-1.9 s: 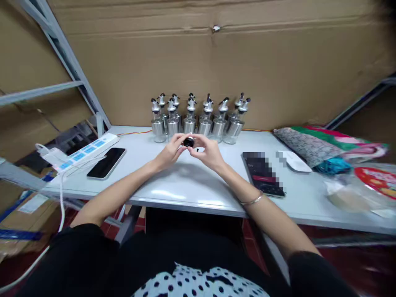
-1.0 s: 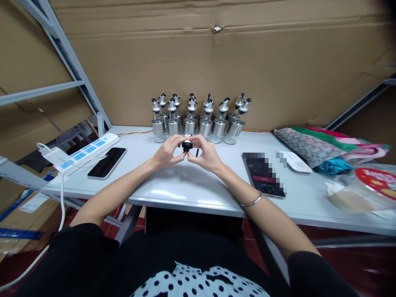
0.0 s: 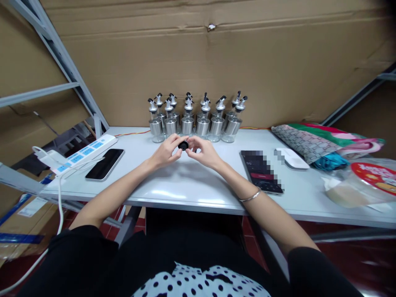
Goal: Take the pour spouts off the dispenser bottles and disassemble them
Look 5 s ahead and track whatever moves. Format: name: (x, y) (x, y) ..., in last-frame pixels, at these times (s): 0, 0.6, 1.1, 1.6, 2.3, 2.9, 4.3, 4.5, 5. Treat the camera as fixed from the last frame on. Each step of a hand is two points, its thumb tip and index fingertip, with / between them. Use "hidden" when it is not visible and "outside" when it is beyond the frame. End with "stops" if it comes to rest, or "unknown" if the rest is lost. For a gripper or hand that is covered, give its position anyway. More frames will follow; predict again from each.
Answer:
silver pour spout with black stopper: (183, 145) (184, 146) (183, 150) (183, 152) (187, 144) (182, 146) (183, 155) stops
left hand: (181, 149)/(190, 138) (182, 151)/(180, 150) (180, 156)/(176, 154) (181, 157)/(174, 155) (185, 150)/(184, 148) (178, 135)/(177, 137) (187, 150)/(183, 148) stops
right hand: (186, 151)/(186, 145) (187, 152)/(185, 143) (188, 157)/(183, 149) (188, 157)/(185, 152) (186, 150)/(189, 146) (184, 155)/(186, 149) (202, 157)/(196, 156) (200, 158)/(196, 155) (191, 149)/(191, 152)

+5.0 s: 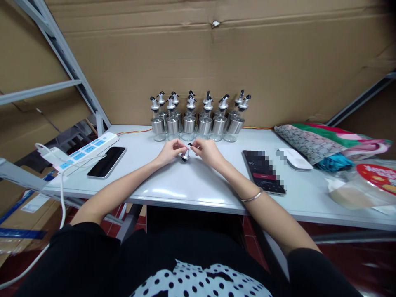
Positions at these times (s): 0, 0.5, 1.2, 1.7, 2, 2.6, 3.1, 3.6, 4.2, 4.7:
silver pour spout with black stopper: (185, 154) (186, 154) (184, 155) (185, 148) (190, 150) (192, 145) (193, 146) (194, 146) (197, 149) (195, 152)
left hand: (190, 150)/(184, 148) (190, 150)/(183, 145) (189, 150)/(183, 148) (185, 141)/(180, 141) (187, 142)/(181, 143) (188, 145)/(188, 143) (189, 146)/(188, 147) (191, 147)/(186, 152) (193, 153)/(188, 157) (191, 155)/(188, 159)
right hand: (192, 148)/(192, 151) (189, 149)/(194, 150) (190, 153)/(192, 153) (187, 143)/(183, 140) (188, 139)/(184, 141) (188, 139)/(191, 140) (189, 140)/(193, 144) (189, 139)/(193, 143) (198, 131)/(192, 143) (191, 137)/(191, 144)

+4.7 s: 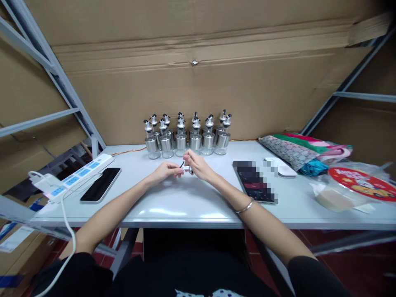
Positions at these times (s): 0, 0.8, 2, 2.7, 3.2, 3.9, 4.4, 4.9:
silver pour spout with black stopper: (187, 168) (186, 167) (185, 167) (186, 167) (185, 169) (185, 172) (185, 169) (194, 156)
small black spout lever cap: (183, 164) (181, 164) (180, 165) (181, 164) (181, 167) (180, 168) (181, 167) (190, 154)
left hand: (184, 171)/(182, 176) (181, 162)/(182, 175) (182, 163)/(185, 165) (182, 162)/(185, 165) (180, 164)/(185, 170) (183, 166)/(183, 171) (184, 165)/(184, 171) (185, 166)/(189, 178)
right hand: (183, 155)/(183, 161) (177, 171)/(180, 157) (175, 172)/(180, 158) (176, 171)/(181, 158) (176, 174)/(178, 162) (176, 176)/(178, 164) (179, 172)/(182, 168) (186, 157)/(190, 156)

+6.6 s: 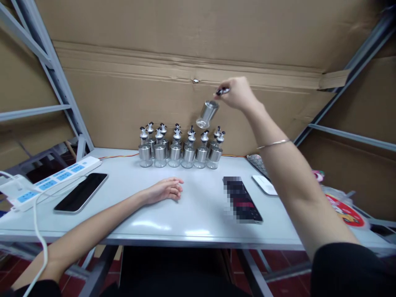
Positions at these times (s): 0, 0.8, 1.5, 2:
silver pour spout with black stopper: (223, 91) (189, 173) (187, 158) (187, 163)
steel-sleeved glass dispenser bottle: (207, 114) (180, 191) stops
right hand: (213, 99)/(216, 96) (189, 173)/(185, 175) (188, 140)/(188, 152) (185, 149)/(188, 159)

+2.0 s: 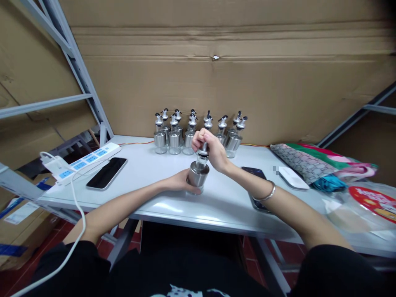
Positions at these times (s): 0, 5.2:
silver pour spout with black stopper: (204, 148) (221, 117)
left hand: (201, 194)/(199, 181) (144, 113)/(151, 115)
right hand: (203, 133)/(205, 144) (262, 123)/(245, 128)

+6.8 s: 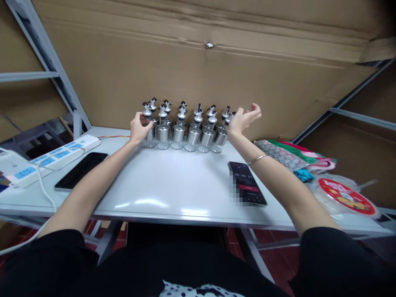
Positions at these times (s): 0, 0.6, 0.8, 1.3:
steel-sleeved glass dispenser bottle with spout: (149, 133) (150, 141) (152, 144) (154, 150)
left hand: (153, 121)/(147, 115) (155, 127)/(150, 124) (156, 129)/(152, 127) (158, 136)/(156, 132)
right hand: (245, 110)/(250, 103) (184, 117)/(187, 98) (176, 126)/(180, 108) (184, 185)/(174, 165)

